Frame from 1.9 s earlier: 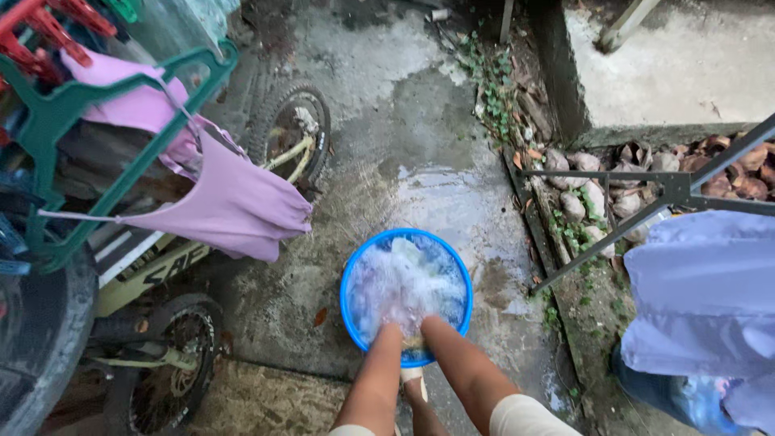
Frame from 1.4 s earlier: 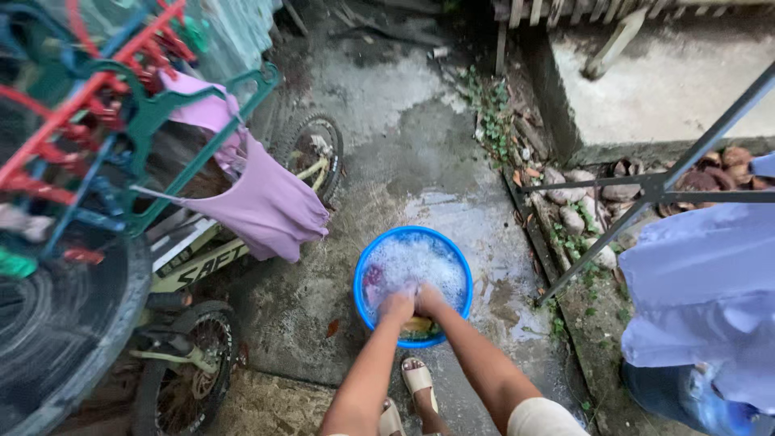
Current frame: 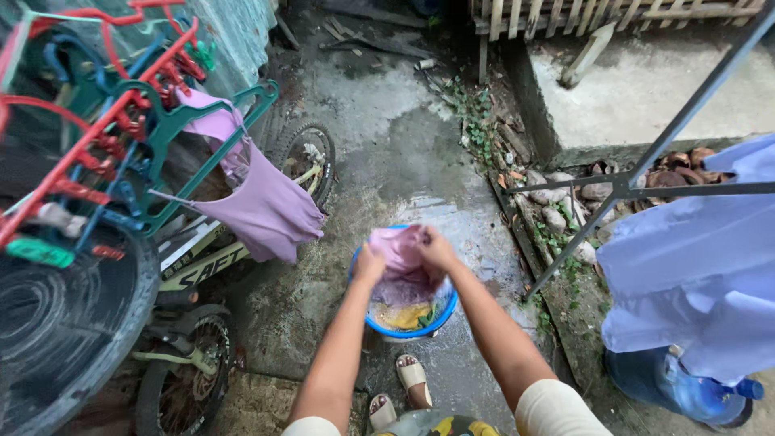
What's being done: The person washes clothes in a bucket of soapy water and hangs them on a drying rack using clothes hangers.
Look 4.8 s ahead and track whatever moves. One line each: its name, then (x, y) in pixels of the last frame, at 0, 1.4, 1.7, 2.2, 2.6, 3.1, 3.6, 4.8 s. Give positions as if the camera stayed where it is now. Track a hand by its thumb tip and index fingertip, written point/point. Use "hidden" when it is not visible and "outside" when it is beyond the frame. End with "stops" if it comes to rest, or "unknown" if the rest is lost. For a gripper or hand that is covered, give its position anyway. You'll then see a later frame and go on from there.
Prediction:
pink T-shirt: (402, 264) (402, 274) (403, 242) (416, 213) (409, 261) (394, 276) (400, 302) (435, 211)
left hand: (382, 247)/(371, 244) (385, 267)/(377, 258) (366, 212)/(360, 217) (359, 126)/(372, 130) (391, 218)/(388, 224) (396, 305)/(389, 274) (410, 308)/(403, 288) (382, 191)/(392, 154)
right hand: (412, 242)/(417, 232) (408, 269)/(417, 266) (428, 213)/(435, 213) (442, 153)/(448, 125) (405, 240)/(407, 208) (400, 280)/(398, 269) (389, 299)/(390, 294) (455, 153)/(467, 145)

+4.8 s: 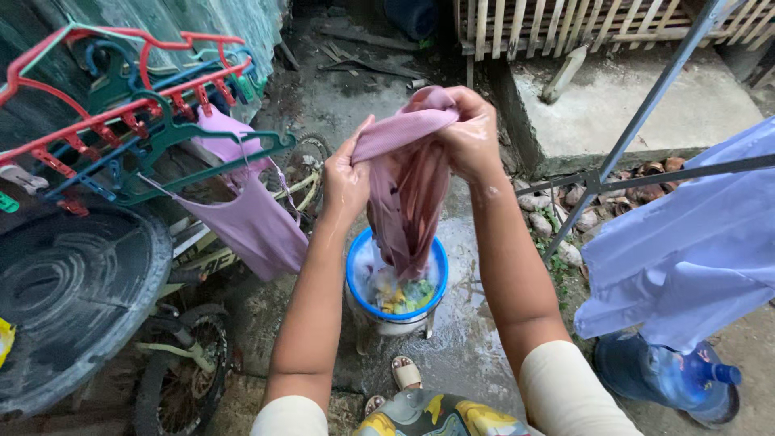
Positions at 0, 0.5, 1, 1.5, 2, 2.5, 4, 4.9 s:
pink T-shirt: (407, 176) (394, 260) (383, 279) (388, 283) (393, 287) (383, 225) (376, 229) (385, 227)
left hand: (362, 160)/(370, 125) (380, 236)/(381, 234) (395, 291)/(384, 281) (408, 307)/(394, 286) (399, 315)/(376, 279) (410, 255)/(363, 230) (363, 230)/(338, 214) (372, 240)/(395, 250)
right hand: (421, 118)/(432, 112) (402, 220)/(403, 213) (390, 272)/(393, 271) (389, 290)/(391, 290) (392, 270)/(393, 271) (392, 191)/(389, 190) (399, 204)/(377, 203) (390, 192)/(383, 195)

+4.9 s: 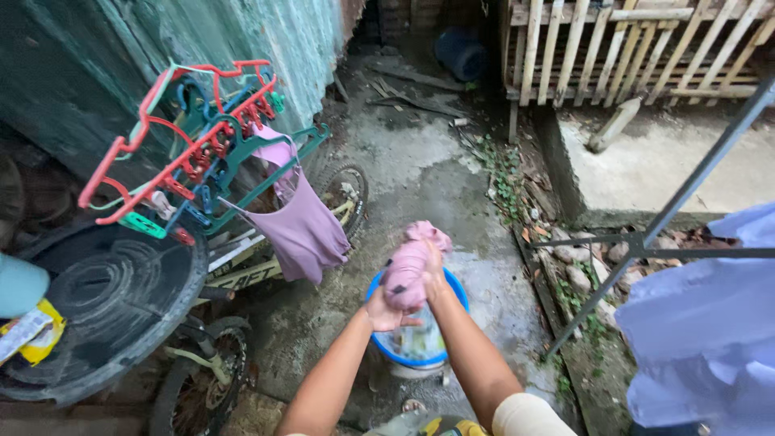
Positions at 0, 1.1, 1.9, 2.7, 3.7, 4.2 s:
pink T-shirt: (412, 266) (420, 228) (410, 275) (398, 277) (404, 312) (369, 263)
left hand: (396, 278)/(419, 291) (410, 270)/(385, 216) (403, 306)/(434, 304) (367, 231)/(399, 229) (405, 255)/(403, 253) (334, 216)/(355, 220)
right hand: (421, 233)/(413, 235) (425, 217)/(413, 213) (417, 249)/(398, 257) (401, 242)/(387, 256) (376, 281)/(380, 257) (373, 266)/(374, 240)

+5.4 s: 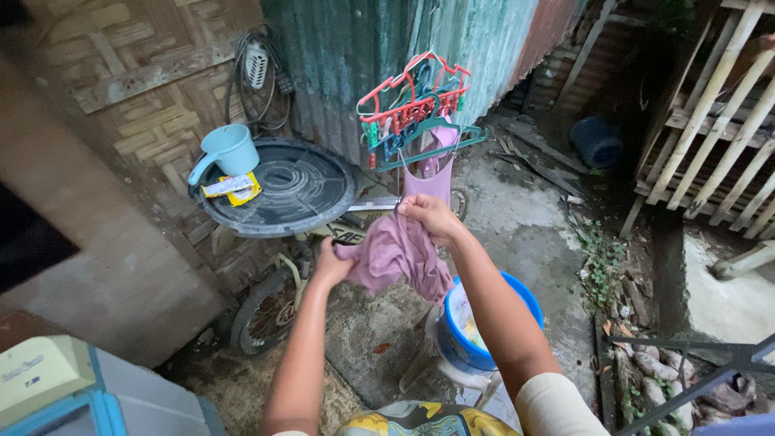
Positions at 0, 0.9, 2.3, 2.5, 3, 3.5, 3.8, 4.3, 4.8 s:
pink T-shirt: (397, 256) (367, 280) (357, 282) (356, 281) (373, 276) (382, 261) (407, 271) (409, 270) (411, 266)
left hand: (349, 246)/(331, 233) (343, 238)/(340, 232) (324, 252)/(323, 243) (304, 269)/(315, 255) (347, 244)/(356, 239) (364, 225)/(378, 223) (384, 221)/(397, 219) (393, 230)/(399, 224) (392, 230)/(397, 221)
right hand: (402, 208)/(402, 208) (380, 228)/(380, 220) (392, 224)/(384, 230) (375, 206)/(369, 214) (375, 193)/(379, 204) (397, 188)/(394, 195) (439, 137)/(436, 138) (453, 69)/(451, 84) (436, 113)/(427, 109)

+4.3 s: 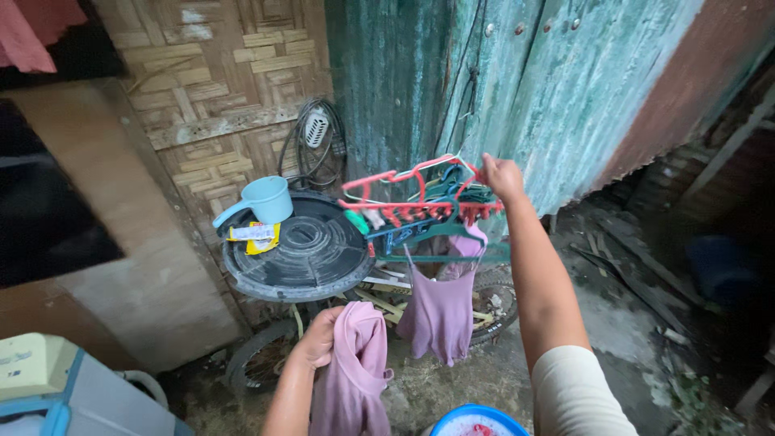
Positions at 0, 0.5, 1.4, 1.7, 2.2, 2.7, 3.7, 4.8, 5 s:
pink T-shirt: (356, 371) (360, 366) (356, 363) (353, 358) (352, 345) (338, 368) (273, 379) (311, 359) (336, 352)
pale yellow plastic hanger: hidden hidden (500, 180) (548, 183) (478, 255) (392, 289) (302, 311) (340, 297) (361, 294)
left hand: (355, 318)/(364, 313) (354, 317)/(363, 309) (353, 311)/(361, 302) (350, 304)/(358, 289) (356, 296)/(364, 277) (361, 303)/(369, 292) (246, 327)/(258, 318) (306, 302)/(321, 291) (329, 294)/(342, 287)
right hand: (484, 157)/(482, 171) (458, 198)/(451, 191) (507, 177)/(506, 179) (571, 184)/(574, 185) (510, 253)/(510, 248) (397, 286)/(407, 279) (370, 315)/(355, 317) (377, 311)/(377, 299) (395, 304)/(393, 295)

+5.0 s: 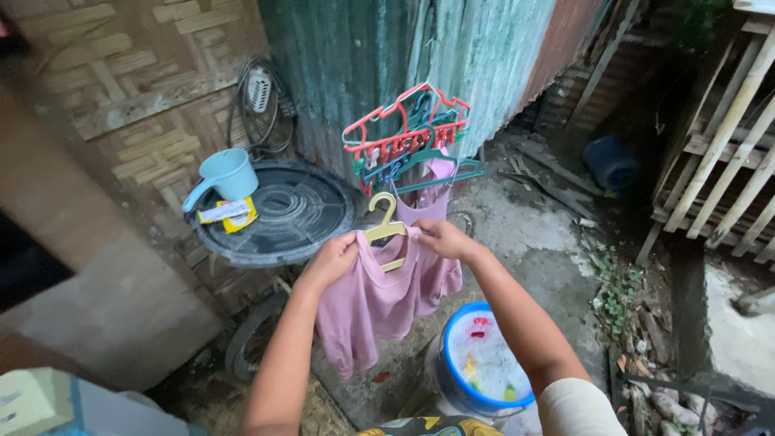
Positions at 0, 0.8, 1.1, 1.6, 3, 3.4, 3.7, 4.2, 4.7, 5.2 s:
pink T-shirt: (375, 293) (444, 233) (440, 219) (428, 227) (420, 208) stops
pale yellow plastic hanger: (386, 235) (441, 174) (433, 156) (417, 173) (436, 154) stops
small whitish cloth: hidden hidden hidden hidden hidden hidden hidden (494, 336) (506, 323) (514, 340)
left hand: (358, 243)/(365, 234) (420, 178)/(423, 160) (402, 149)/(399, 138) (395, 156)/(394, 147) (467, 305)/(478, 290) (462, 327)/(475, 314) (459, 340)/(471, 326) (479, 335)/(480, 333) (507, 315)/(522, 327) (497, 330)/(495, 327)
right hand: (417, 237)/(411, 230) (466, 178)/(465, 172) (457, 161)/(460, 155) (439, 180)/(443, 175) (500, 345)/(508, 337) (480, 357)/(510, 337) (474, 371)/(487, 371) (507, 322)/(517, 326) (505, 315)/(516, 309) (532, 329)/(534, 333)

